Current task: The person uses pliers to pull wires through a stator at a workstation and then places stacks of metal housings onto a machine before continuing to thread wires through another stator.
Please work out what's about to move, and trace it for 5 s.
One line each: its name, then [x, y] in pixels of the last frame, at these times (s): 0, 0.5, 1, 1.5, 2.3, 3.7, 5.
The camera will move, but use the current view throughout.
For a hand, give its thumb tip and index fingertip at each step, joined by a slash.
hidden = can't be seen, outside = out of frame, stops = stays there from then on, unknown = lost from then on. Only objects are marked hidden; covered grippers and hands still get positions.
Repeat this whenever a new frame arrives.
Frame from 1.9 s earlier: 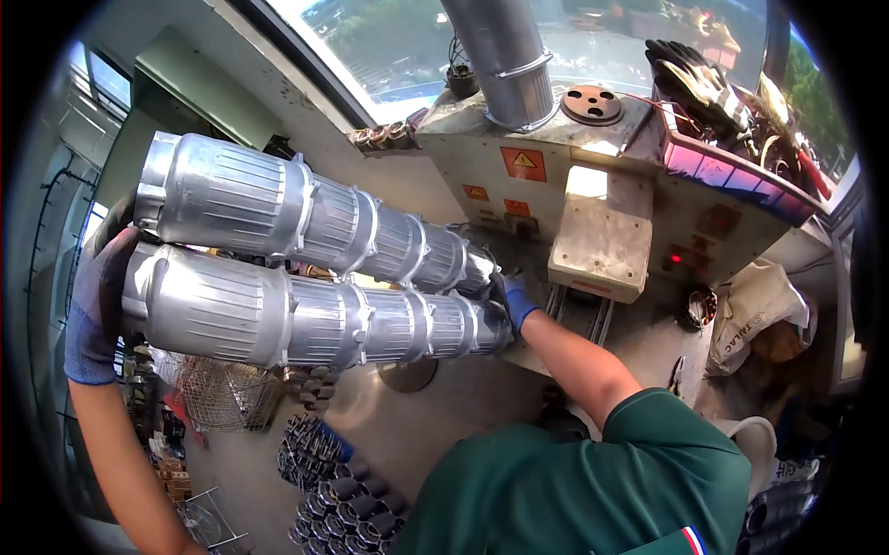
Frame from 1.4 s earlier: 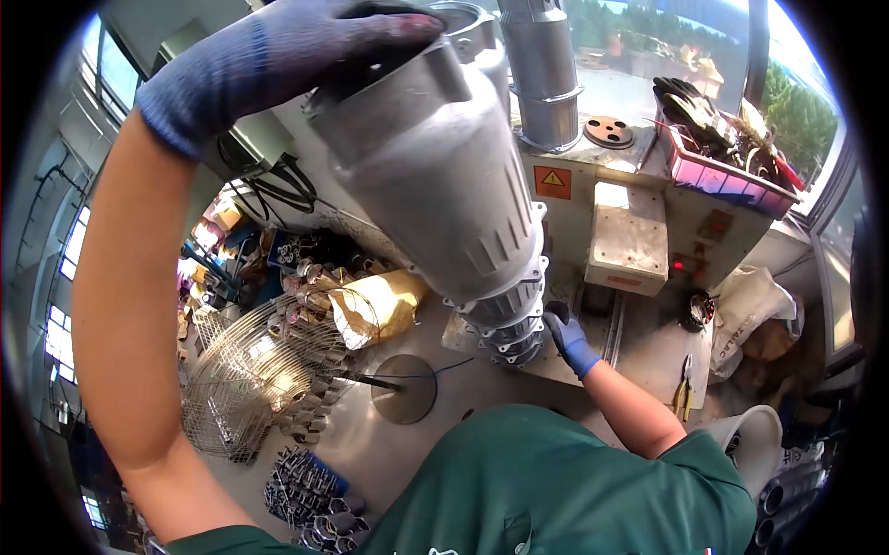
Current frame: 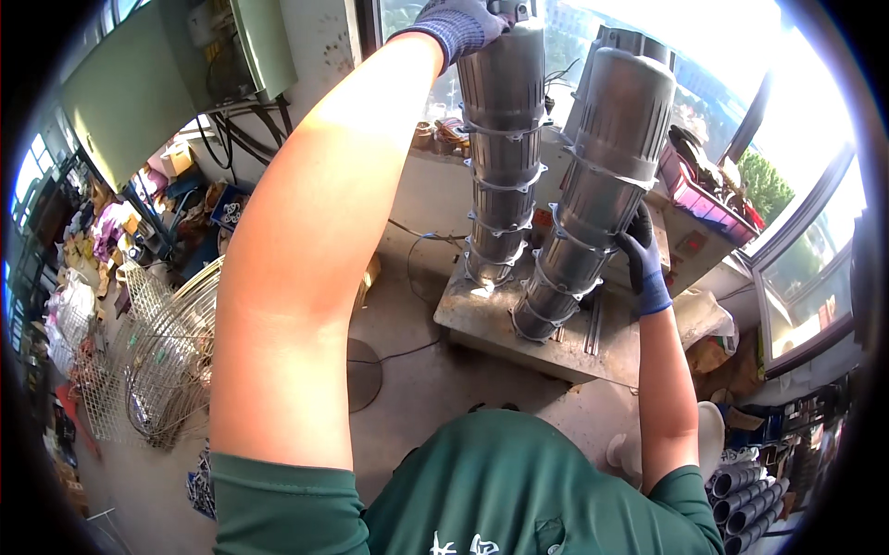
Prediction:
stack of metal housings: [503, 160] [518, 166] [507, 156] [532, 140] stops
stack of metal housings: [590, 215] [592, 231] [569, 222] [553, 234] [530, 247] [472, 205] [421, 220]
single ribbed metal housing: [625, 111] [632, 116] [629, 112] [648, 146] [620, 150] [518, 92] [464, 38]
left hand: [511, 11]/outside [562, 49]/[542, 8] outside [699, 113]/[696, 66] [701, 104]/[677, 77] outside outside
right hand: [619, 229]/[632, 196] [620, 236]/[647, 202] [580, 326]/[590, 311] [522, 335]/[526, 320] [537, 325]/[538, 312] [491, 334]/[490, 335] [587, 517]/[583, 519]

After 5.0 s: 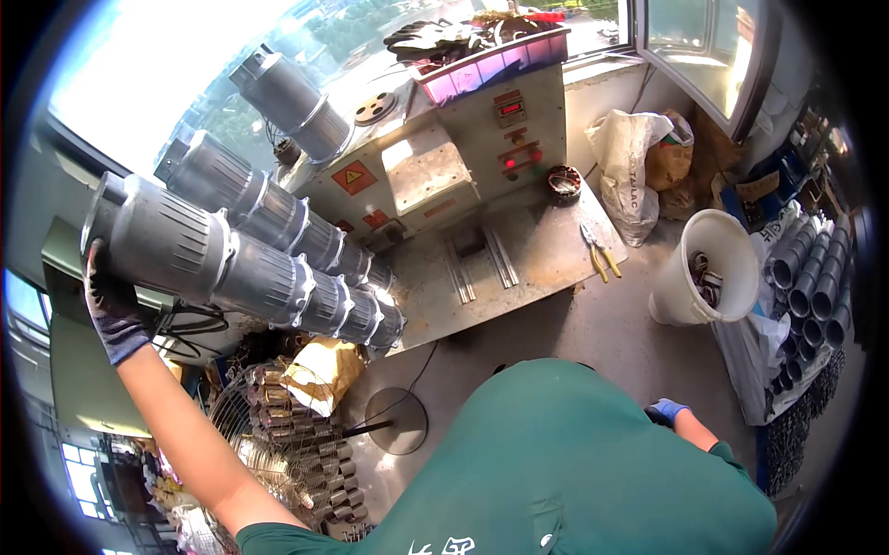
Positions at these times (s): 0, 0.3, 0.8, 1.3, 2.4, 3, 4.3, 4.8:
single ribbed metal housing: [160, 240] [159, 293] [444, 284] [467, 234] [462, 226] stops
copper-wound stator ring: hidden hidden hidden hidden hidden [700, 296] [653, 253] [516, 318]
left hand: [91, 253]/[102, 233] [96, 370]/[94, 309] [414, 294]/[393, 291] [420, 230]/[414, 226] [587, 288]/[577, 257] [585, 289]/[575, 256] [616, 279]/[619, 237] [526, 349]/[513, 331]
right hand: [643, 418]/[643, 420] [656, 400]/[659, 398] [672, 407]/[673, 406] [662, 454]/[663, 457] [713, 309]/[711, 308] [706, 288]/[708, 301] [666, 259]/[662, 248] [570, 225]/[575, 230]

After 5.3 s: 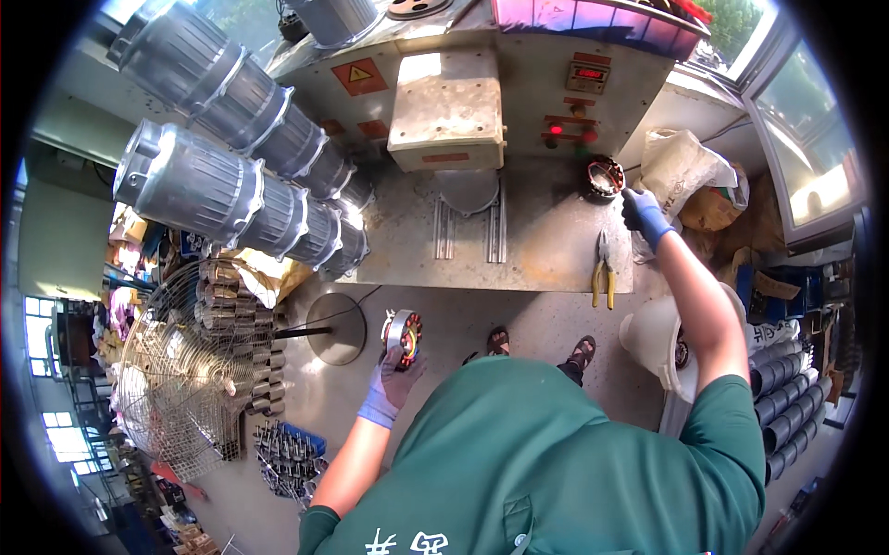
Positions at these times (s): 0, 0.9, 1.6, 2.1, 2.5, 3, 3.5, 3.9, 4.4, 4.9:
copper-wound stator ring: [403, 340] [672, 381] [695, 475] [686, 501] [678, 493] [677, 486] [667, 483] [667, 453] [670, 461] [663, 455]
thin metal pick: hidden [649, 465] [707, 516] [700, 506] [692, 505] [704, 484] [715, 494] [694, 515] [686, 519] [680, 515]
left hand: [396, 351]/[405, 342] [642, 368]/[673, 380] [677, 472]/[693, 467] [667, 508]/[684, 489] [659, 480]/[684, 473] [658, 491]/[663, 451] [646, 494]/[656, 458] [642, 461]/[653, 443] [648, 467]/[661, 445] [642, 460]/[651, 440]
right hand: [620, 189]/[624, 205] [655, 463]/[661, 451] [703, 516]/[713, 503] [697, 497]/[710, 487] [688, 497]/[704, 479] [689, 484]/[708, 467] [703, 501]/[716, 485] [693, 516]/[700, 496] [681, 519]/[686, 508] [676, 509]/[678, 503]

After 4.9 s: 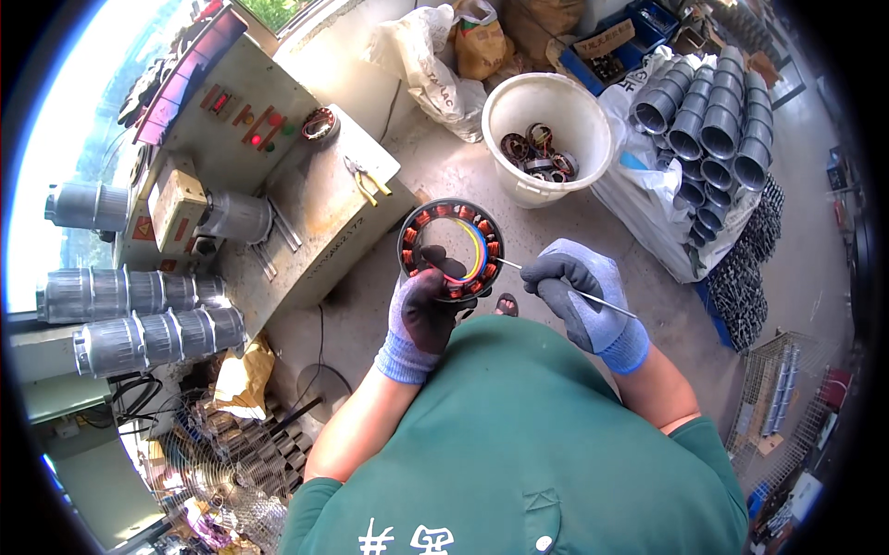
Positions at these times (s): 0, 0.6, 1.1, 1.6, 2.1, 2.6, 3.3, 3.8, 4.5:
copper-wound stator ring: [450, 250] [454, 256] [407, 259] [278, 294] [227, 274] [225, 264] stops
copper-wound stator ring: hidden hidden hidden hidden hidden hidden [553, 188] [538, 195] [514, 136]
thin metal pick: [565, 287] [530, 313] [535, 279] [540, 226] hidden hidden hidden hidden hidden
left hand: [432, 275]/[442, 250] [443, 283]/[439, 255] [357, 263]/[394, 266] [286, 296]/[292, 293] [247, 278]/[238, 277] [241, 285]/[228, 288] [362, 359]/[351, 354] [359, 354]/[345, 339] [385, 191]/[384, 166]
right hand: [546, 285]/[532, 277] [514, 302]/[509, 288] [521, 280]/[506, 276] [527, 220]/[518, 216] [560, 221]/[564, 217] [571, 186]/[576, 182] [538, 189]/[556, 185] [539, 190]/[548, 191] [522, 138]/[526, 129]

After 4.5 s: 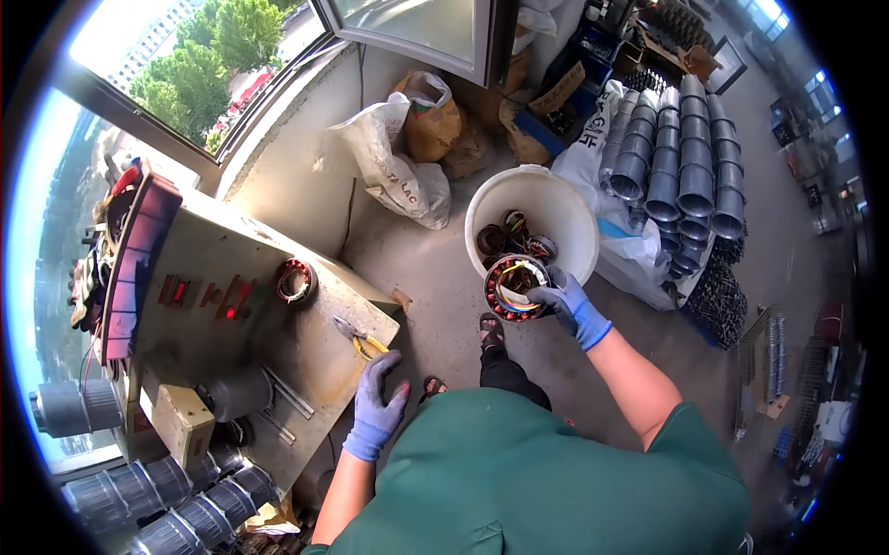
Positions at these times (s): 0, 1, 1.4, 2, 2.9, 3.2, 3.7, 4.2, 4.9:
copper-wound stator ring: [518, 287] [376, 435] [371, 440] [365, 440] [375, 442] [376, 447] [385, 450] [383, 446] [380, 454]
thin metal pick: hidden [433, 445] [423, 463] [417, 452] [424, 458] [434, 475] [427, 475] [427, 448] [412, 440]
left hand: [408, 388]/[398, 360] [363, 444]/[353, 412] [359, 448]/[351, 418] [351, 449]/[342, 418] [363, 451]/[353, 421] [365, 456]/[352, 425] [373, 458]/[365, 430] [372, 454]/[353, 427] [374, 453]/[357, 425]
right hand: [529, 294]/[527, 273] [425, 445]/[408, 434] [406, 455]/[394, 452] [415, 453]/[397, 447] [424, 455]/[404, 451] [421, 468]/[406, 465] [425, 468]/[407, 465] [418, 451]/[404, 444] [403, 443]/[396, 440]

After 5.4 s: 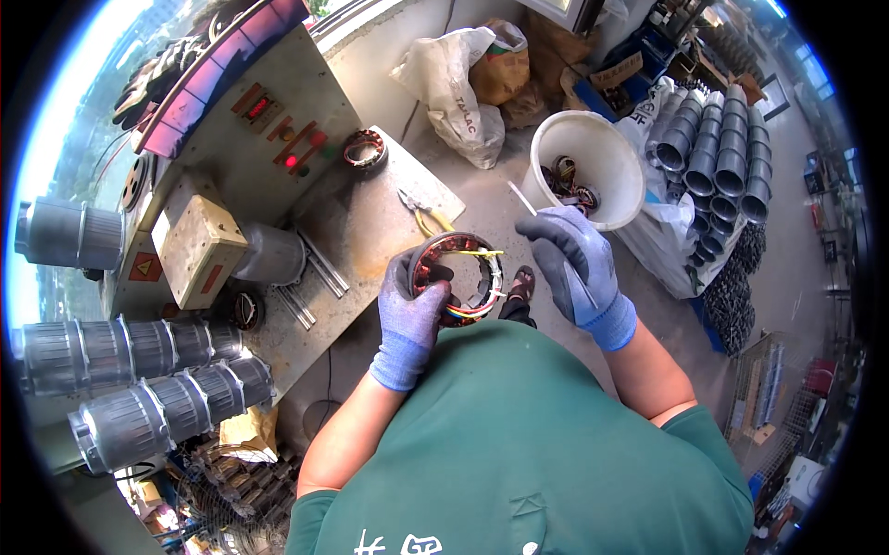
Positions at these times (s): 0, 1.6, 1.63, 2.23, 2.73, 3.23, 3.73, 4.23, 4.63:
copper-wound stator ring: [456, 279] [451, 279] [451, 279] [452, 279] [456, 277] [455, 275] [493, 265] [528, 219] [586, 244]
thin metal pick: [553, 246] [542, 250] [540, 250] [531, 264] [540, 259] [548, 231] [575, 210] [615, 195] [629, 229]
left hand: [443, 286]/[433, 253] [435, 288]/[429, 250] [435, 288]/[430, 250] [437, 288]/[429, 248] [438, 287]/[431, 248] [439, 282]/[433, 243] [477, 275]/[475, 246] [510, 233]/[493, 180] [605, 260]/[524, 195]
right hand: [536, 248]/[528, 228] [541, 251]/[513, 255] [539, 252]/[511, 255] [532, 261]/[505, 263] [532, 265]/[507, 262] [530, 230]/[512, 221] [569, 220]/[549, 202] [609, 208]/[583, 183] [619, 256]/[588, 228]

